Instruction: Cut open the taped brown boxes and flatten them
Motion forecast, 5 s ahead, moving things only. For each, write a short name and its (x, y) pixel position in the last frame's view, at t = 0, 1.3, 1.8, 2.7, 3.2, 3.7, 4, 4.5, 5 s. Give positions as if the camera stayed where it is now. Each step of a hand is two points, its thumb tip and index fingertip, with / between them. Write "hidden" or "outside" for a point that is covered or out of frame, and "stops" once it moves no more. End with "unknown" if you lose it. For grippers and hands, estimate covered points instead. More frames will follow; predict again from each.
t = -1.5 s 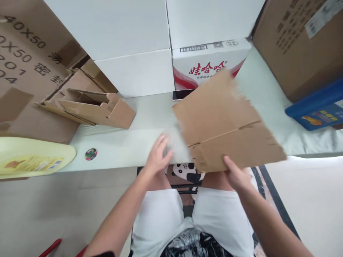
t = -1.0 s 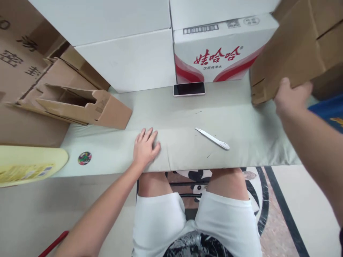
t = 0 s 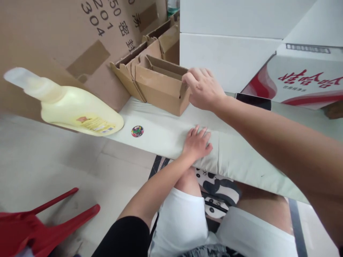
open brown box with raised flaps: (161, 86) (201, 96) (208, 78) (201, 83) stops
small taped brown box: (134, 66) hidden (176, 112) (269, 157) (267, 148) (268, 156) (263, 154) (256, 152) (243, 142)
right hand: (189, 89)/(178, 82) (227, 111)/(223, 111) (232, 90)/(220, 88) (297, 184)/(306, 175) (308, 185)/(298, 170) (341, 211)/(290, 193) (303, 193)/(283, 175) (284, 166)/(294, 152) (286, 169)/(282, 148)

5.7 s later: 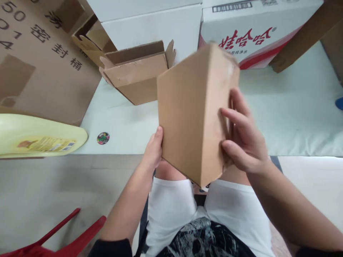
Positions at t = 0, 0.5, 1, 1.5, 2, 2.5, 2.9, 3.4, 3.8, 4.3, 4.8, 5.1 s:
small taped brown box: (196, 114) (193, 112) (194, 118) (192, 120) (193, 120) (193, 120) (193, 120) (192, 120) (193, 120) (190, 121) stops
white utility knife: hidden hidden hidden (228, 124) (247, 116) (257, 115) (241, 116) (239, 117) (249, 125) (207, 130) (211, 138) (211, 138)
left hand: (161, 123)/(175, 128) (171, 127)/(178, 133) (177, 128)/(176, 132) (191, 111)/(194, 102) (180, 106)/(189, 101) (179, 103)/(188, 103) (176, 101)/(189, 103) (177, 99)/(189, 103) (178, 99)/(188, 105) (182, 101)/(186, 96) (182, 94)/(182, 94) (177, 89)/(179, 92)
right hand: (212, 144)/(209, 113) (223, 136)/(213, 119) (210, 129)/(206, 123) (224, 128)/(221, 118) (240, 120)/(245, 114) (244, 101)/(238, 106) (215, 106)/(209, 110) (209, 115)/(204, 116) (220, 114)/(214, 115) (193, 132)/(191, 130) (198, 134)/(195, 140) (198, 135)/(192, 137)

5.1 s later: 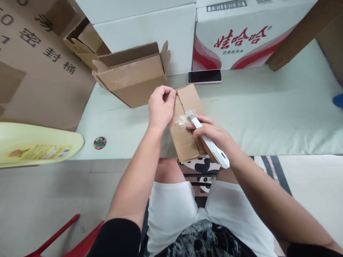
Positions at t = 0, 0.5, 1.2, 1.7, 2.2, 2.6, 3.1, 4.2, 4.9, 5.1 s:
white utility knife: (209, 141) (233, 123) (204, 105) (207, 102) (205, 102) (204, 107) (204, 108) (208, 113) (211, 115) (213, 117)
right hand: (196, 138)/(189, 141) (211, 114)/(200, 100) (186, 103)/(184, 103) (188, 98)/(186, 101) (186, 99)/(185, 102) (187, 104)/(188, 106) (188, 105)/(189, 107) (191, 111)/(191, 113) (193, 114)/(195, 117) (195, 115)/(196, 118)

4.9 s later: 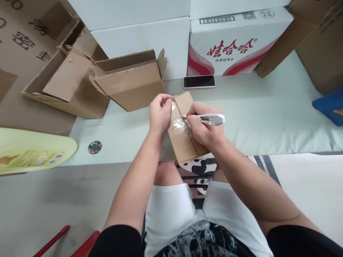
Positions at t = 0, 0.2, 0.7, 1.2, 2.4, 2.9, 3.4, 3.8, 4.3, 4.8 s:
white utility knife: (206, 119) (208, 121) (206, 117) (213, 121) (207, 121) (205, 121) (213, 127) (212, 126) (186, 122) (193, 120)
right hand: (189, 118)/(191, 121) (191, 118)/(192, 122) (189, 118)/(191, 122) (193, 120)/(195, 126) (189, 122)/(192, 126) (187, 123)/(190, 126) (192, 124)/(196, 132) (196, 114)/(193, 115) (178, 122)/(176, 119) (184, 123)/(182, 118)

